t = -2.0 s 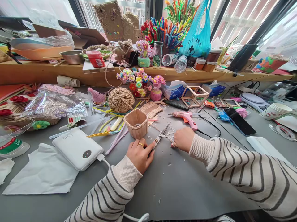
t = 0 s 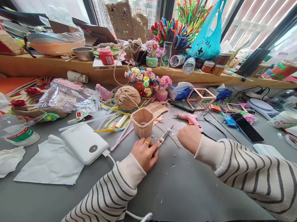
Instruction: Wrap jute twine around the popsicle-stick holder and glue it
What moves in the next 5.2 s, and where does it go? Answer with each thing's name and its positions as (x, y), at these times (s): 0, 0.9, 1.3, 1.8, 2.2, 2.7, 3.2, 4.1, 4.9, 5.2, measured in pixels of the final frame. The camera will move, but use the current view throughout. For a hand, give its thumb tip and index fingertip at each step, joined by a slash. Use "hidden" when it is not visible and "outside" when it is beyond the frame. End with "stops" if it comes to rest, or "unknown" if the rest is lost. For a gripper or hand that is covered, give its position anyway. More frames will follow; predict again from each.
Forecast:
popsicle-stick holder: (142, 123) (142, 123) (142, 123) (142, 123) (142, 123) (142, 123) (131, 119) (123, 120) (146, 129) (143, 130)
large black-handled scissors: (161, 141) (161, 141) (160, 141) (160, 141) (160, 141) (150, 153) stops
wooden popsicle stick: hidden hidden hidden hidden (184, 128) (180, 131) (184, 134) (143, 120) (144, 114) (143, 128)
left hand: (156, 150)/(159, 143) (156, 150)/(159, 143) (156, 150)/(158, 143) (155, 150)/(158, 143) (156, 150)/(159, 143) (147, 134)/(126, 116) (137, 126)/(123, 117) (127, 121)/(117, 121) (149, 137)/(140, 121) (151, 141)/(140, 120)
right hand: (181, 136)/(182, 142) (177, 142)/(185, 149) (177, 140)/(185, 148) (177, 140)/(186, 148) (182, 134)/(190, 145) (185, 140)/(189, 147) (184, 137)/(188, 141) (146, 125)/(146, 127) (144, 100)/(147, 103) (141, 128)/(143, 130)

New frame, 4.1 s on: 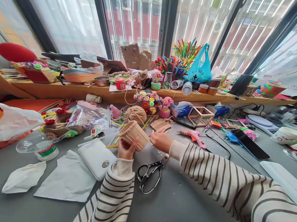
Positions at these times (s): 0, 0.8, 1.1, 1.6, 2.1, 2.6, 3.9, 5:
popsicle-stick holder: (134, 136) (153, 144) (151, 146) (150, 146) (152, 141) stops
large black-handled scissors: (155, 168) (155, 168) (155, 168) (155, 168) (155, 168) (155, 168) (155, 168) (161, 165)
wooden popsicle stick: (150, 136) (154, 130) (152, 143) (150, 146) (152, 147) (151, 147) (169, 142) (156, 149)
left hand: (137, 137)/(128, 137) (157, 153)/(148, 137) (158, 156)/(148, 135) (154, 150)/(153, 148) (155, 150)/(152, 150) (154, 151)/(153, 150) (173, 145)/(174, 147) (152, 155)/(155, 153)
right hand: (153, 141)/(153, 142) (155, 119)/(156, 121) (151, 143)/(152, 144) (151, 146)/(152, 147) (174, 124)/(175, 128) (152, 147)/(153, 148) (170, 123)/(170, 130) (147, 208)/(158, 185)

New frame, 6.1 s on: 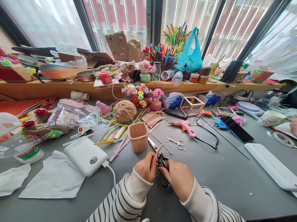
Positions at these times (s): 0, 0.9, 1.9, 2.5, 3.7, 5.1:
large black-handled scissors: (161, 160) (174, 152) (171, 150) (169, 153) (170, 154) (167, 157)
wooden popsicle stick: (158, 150) (143, 135) (153, 129) (155, 131) stops
left hand: (155, 158)/(157, 160) (141, 142)/(142, 146) (152, 132)/(155, 136) (154, 134)/(157, 139) (154, 135)/(157, 140) (155, 136)/(157, 141)
right hand: (165, 166)/(168, 168) (174, 162)/(173, 159) (178, 167)/(173, 163) (175, 172)/(173, 167) (170, 174)/(173, 168) (163, 178)/(167, 169)

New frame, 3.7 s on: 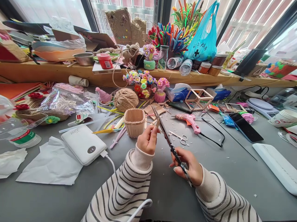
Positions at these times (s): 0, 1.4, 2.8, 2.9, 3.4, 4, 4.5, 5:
right hand: (172, 170)/(175, 163) (164, 173)/(168, 163) (167, 174)/(170, 165) (167, 174)/(170, 165) (167, 175)/(171, 165) (168, 173)/(173, 165) (167, 172)/(172, 167) (176, 166)/(173, 165)

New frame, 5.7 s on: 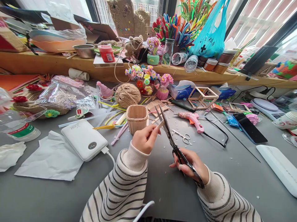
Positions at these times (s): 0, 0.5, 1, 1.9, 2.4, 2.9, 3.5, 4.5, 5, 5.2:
large black-handled scissors: (175, 148) (174, 148) (173, 145) (172, 143) (172, 142) (174, 141) stops
right hand: (179, 168)/(177, 164) (174, 168)/(175, 164) (172, 165)/(174, 160) (171, 162)/(175, 159) (170, 161)/(175, 158) (173, 159)/(178, 158) (172, 155)/(178, 157) (174, 156)/(176, 157) (172, 154)/(176, 157) (175, 156)/(176, 157)

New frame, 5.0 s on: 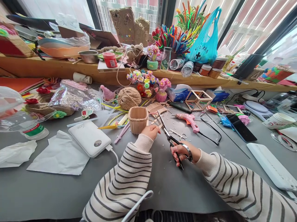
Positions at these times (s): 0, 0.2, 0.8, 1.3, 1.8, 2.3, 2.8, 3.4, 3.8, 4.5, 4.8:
right hand: (170, 150)/(174, 154) (172, 152)/(174, 154) (170, 148)/(173, 152) (171, 152)/(173, 153) (169, 146)/(172, 151) (171, 151)/(173, 152) (167, 143)/(171, 152) (169, 148)/(173, 150) (171, 146)/(177, 149) (174, 143)/(173, 142) (190, 129)/(187, 128)

